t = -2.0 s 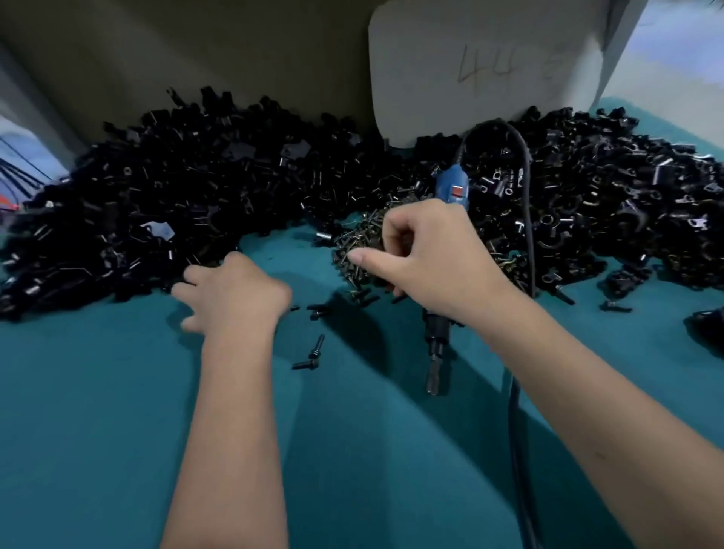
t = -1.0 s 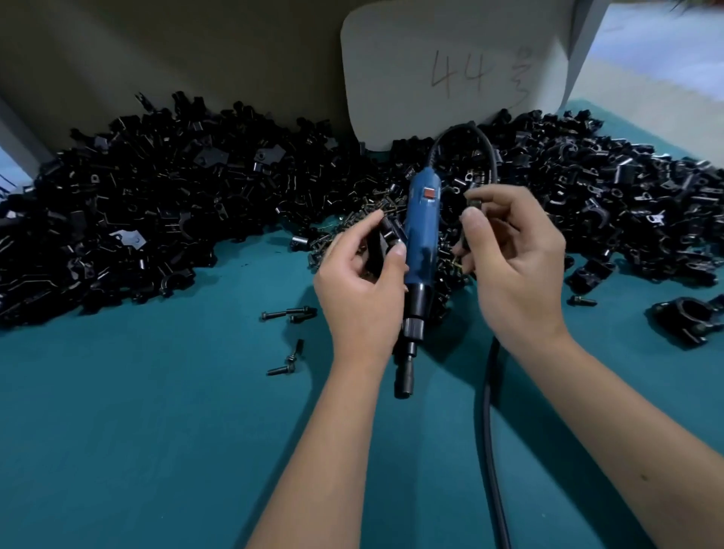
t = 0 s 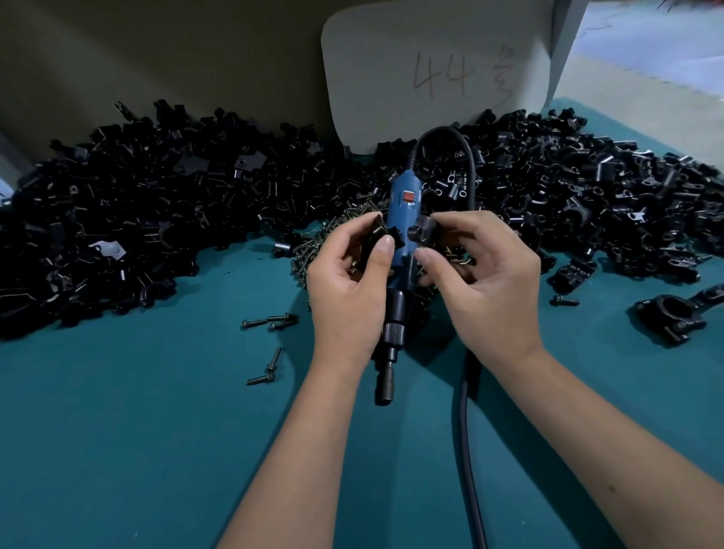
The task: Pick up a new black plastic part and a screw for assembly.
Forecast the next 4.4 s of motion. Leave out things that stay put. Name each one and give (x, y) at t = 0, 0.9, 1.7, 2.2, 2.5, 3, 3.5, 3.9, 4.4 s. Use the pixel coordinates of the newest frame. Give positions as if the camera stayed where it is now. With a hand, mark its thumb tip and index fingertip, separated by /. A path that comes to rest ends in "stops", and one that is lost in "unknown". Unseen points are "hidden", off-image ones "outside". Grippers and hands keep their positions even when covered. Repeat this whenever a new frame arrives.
black plastic clamp body: (379, 241) (430, 265) (398, 245) (403, 244) (409, 231) (405, 236) (370, 231) (365, 235) (407, 241)
black plastic clamp half: (425, 233) (453, 254) (451, 228) (442, 229) (430, 232) (419, 238) hidden hidden hidden
left hand: (383, 240)/(380, 217) (426, 264)/(437, 227) (410, 245)/(403, 219) (422, 248)/(412, 221) (423, 245)/(416, 222) (411, 243)/(405, 222) (367, 229)/(361, 228) (364, 228)/(358, 227) (421, 246)/(410, 227)
right hand: (424, 245)/(435, 220) (474, 206)/(443, 236) (445, 225)/(440, 232) (451, 233)/(443, 202) (440, 237)/(430, 212) (430, 245)/(422, 215) (408, 323)/(426, 298) (443, 292)/(450, 291) (472, 199)/(478, 204)

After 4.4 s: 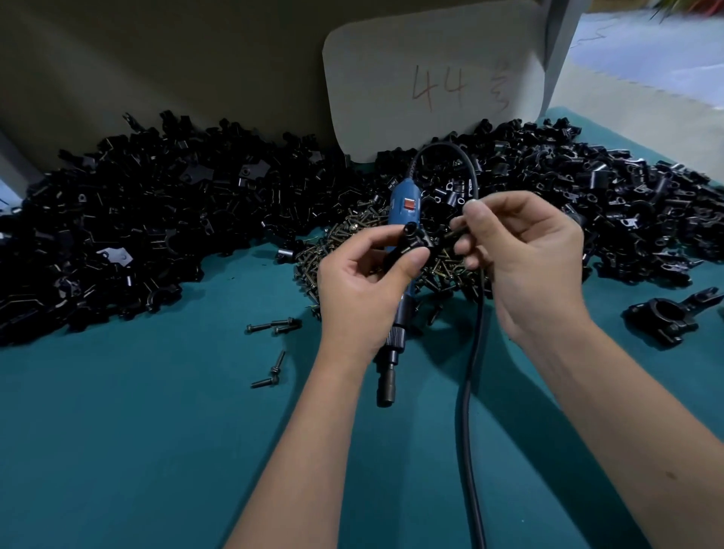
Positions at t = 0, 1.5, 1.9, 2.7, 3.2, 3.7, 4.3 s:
black plastic clamp body: (407, 247) (418, 248) (417, 251) (417, 248) (413, 244) (387, 238) (383, 242)
dark metal screw: (456, 231) (430, 236) (432, 236) (436, 234) (429, 233) hidden hidden
left hand: (421, 252)/(410, 233) (429, 254)/(416, 238) (430, 259)/(418, 240) (429, 256)/(415, 234) (425, 254)/(413, 236) (387, 236)/(378, 232) (404, 252)/(375, 236)
right hand: (470, 207)/(475, 211) (442, 233)/(436, 235) (440, 226)/(450, 251) (445, 229)/(436, 230) (437, 231)/(426, 225) (420, 289)/(435, 289) (449, 239)/(445, 241)

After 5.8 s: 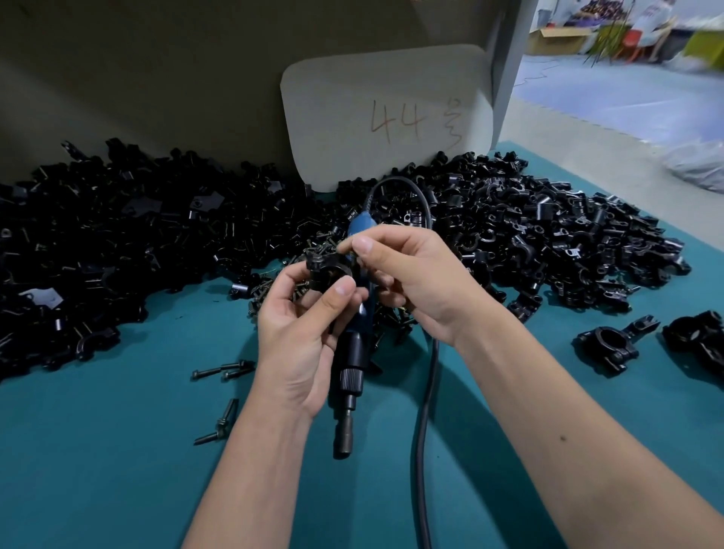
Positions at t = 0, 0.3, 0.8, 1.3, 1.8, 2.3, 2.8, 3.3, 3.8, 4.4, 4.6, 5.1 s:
black plastic clamp body: (331, 272) (332, 274) (327, 273) (328, 272) (333, 275) (336, 274) (335, 275) (331, 275) (331, 275) (330, 277) (324, 283) (301, 279)
dark metal screw: (343, 248) (339, 248) (332, 249) (326, 250) (330, 252) (334, 254) (338, 255) hidden hidden hidden hidden hidden
left hand: (350, 286)/(330, 264) (349, 288)/(331, 266) (350, 285)/(331, 264) (343, 283)/(326, 259) (353, 285)/(334, 259) (351, 285)/(332, 263) (348, 285)/(332, 267) (350, 286)/(331, 272) (345, 285)/(327, 269) (346, 287)/(326, 272) (317, 267)/(317, 268) (311, 266)/(297, 284)
right hand: (356, 241)/(341, 249) (343, 251)/(346, 260) (341, 250)/(343, 253) (349, 245)/(330, 250) (347, 254)/(356, 262) (354, 241)/(346, 257) (352, 248)/(341, 257) (341, 256)/(354, 266) (351, 246)/(335, 253) (343, 249)/(352, 265) (329, 272)/(330, 265) (309, 300)/(330, 294)

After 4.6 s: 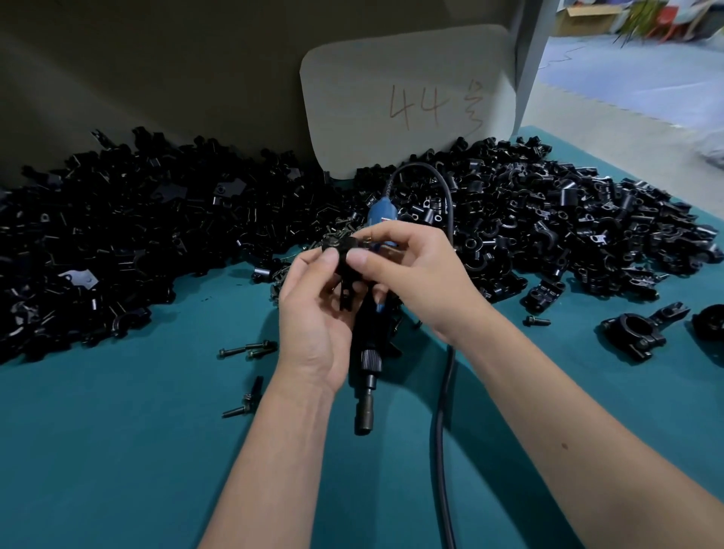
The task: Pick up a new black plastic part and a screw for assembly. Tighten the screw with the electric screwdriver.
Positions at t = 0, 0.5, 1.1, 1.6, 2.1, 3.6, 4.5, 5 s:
blue electric screwdriver: (374, 299) (374, 299) (374, 299) (374, 299) (374, 292) (532, 139) (521, 145) (528, 142)
black plastic clamp body: (346, 266) (324, 262) (322, 266) (319, 267) (316, 281) (369, 305) stops
left hand: (340, 250)/(339, 252) (334, 248)/(320, 266) (330, 252)/(326, 276) (332, 246)/(330, 267) (328, 263)/(316, 287) (382, 286)/(375, 305) (378, 299)/(363, 321) (382, 293)/(371, 321)
right hand: (351, 255)/(352, 249) (331, 282)/(352, 277) (330, 285)/(355, 281) (328, 290)/(356, 287) (343, 280)/(399, 261) (482, 119)/(510, 137) (471, 126)/(497, 142) (475, 127)/(505, 143)

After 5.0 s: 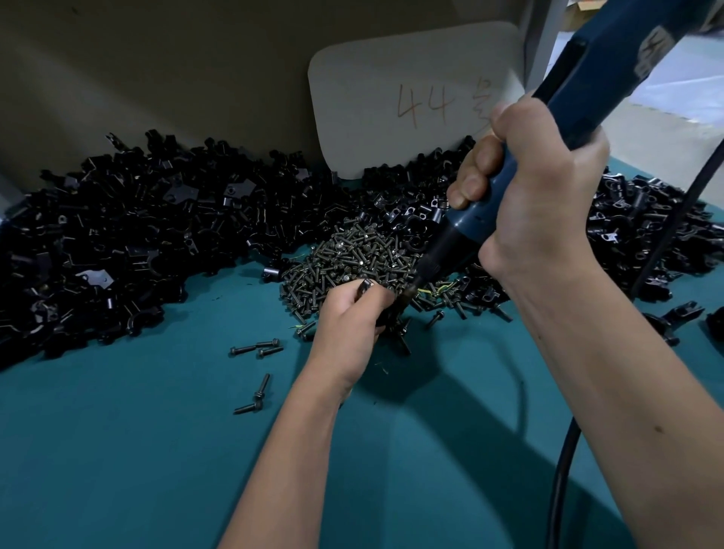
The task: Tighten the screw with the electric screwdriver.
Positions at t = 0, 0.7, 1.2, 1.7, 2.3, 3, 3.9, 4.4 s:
blue electric screwdriver: (537, 141) (524, 148) (523, 140) (553, 157) (544, 180) stops
black plastic clamp body: (379, 306) (374, 306) (373, 299) (362, 293) (375, 295) (384, 298) stops
left hand: (391, 293)/(380, 320) (387, 291)/(375, 315) (384, 283)/(375, 310) (384, 279)/(371, 306) (405, 286)/(388, 309) (416, 288)/(390, 308) (418, 291)/(390, 313) (424, 290)/(391, 314)
right hand: (483, 126)/(514, 143) (481, 115)/(524, 131) (472, 92)/(502, 118) (563, 61)/(556, 109) (537, 111)/(542, 140) (530, 132)/(551, 154) (521, 125)/(543, 146) (528, 129)/(547, 152)

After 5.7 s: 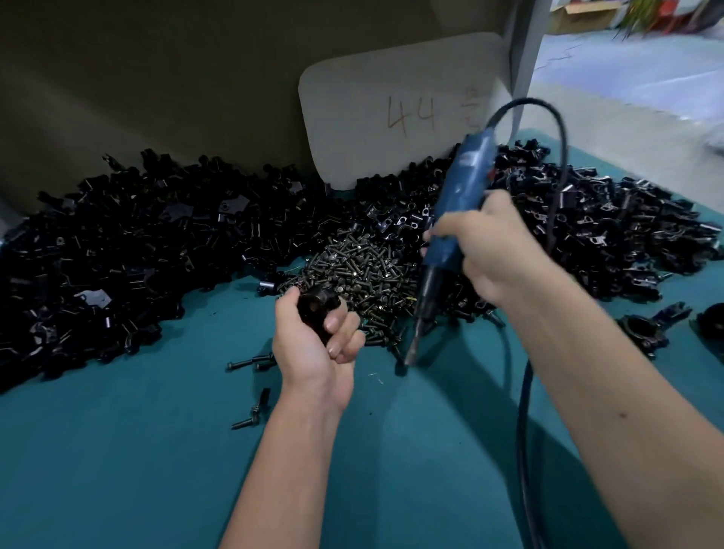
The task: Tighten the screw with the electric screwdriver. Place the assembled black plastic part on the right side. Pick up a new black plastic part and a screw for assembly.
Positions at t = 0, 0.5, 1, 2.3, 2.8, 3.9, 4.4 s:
blue electric screwdriver: (449, 232) (386, 279) stops
black plastic clamp body: (318, 310) (322, 307) hidden outside hidden hidden hidden
small black plastic part: hidden hidden hidden hidden (366, 273) (349, 281) (351, 277)
black plastic clamp piece: hidden hidden hidden hidden (416, 242) (385, 228) (402, 233)
left hand: (306, 288)/(324, 316) (299, 278)/(322, 295) (579, 231)/(566, 270) (534, 293)/(550, 294) (372, 258)/(377, 261) (342, 273)/(338, 265) (376, 273)/(360, 251)
right hand: (430, 235)/(456, 202) (363, 255)/(369, 220) (556, 228)/(583, 277) (537, 299)/(541, 295) (419, 200)/(433, 243) (379, 250)/(369, 228) (395, 236)/(388, 209)

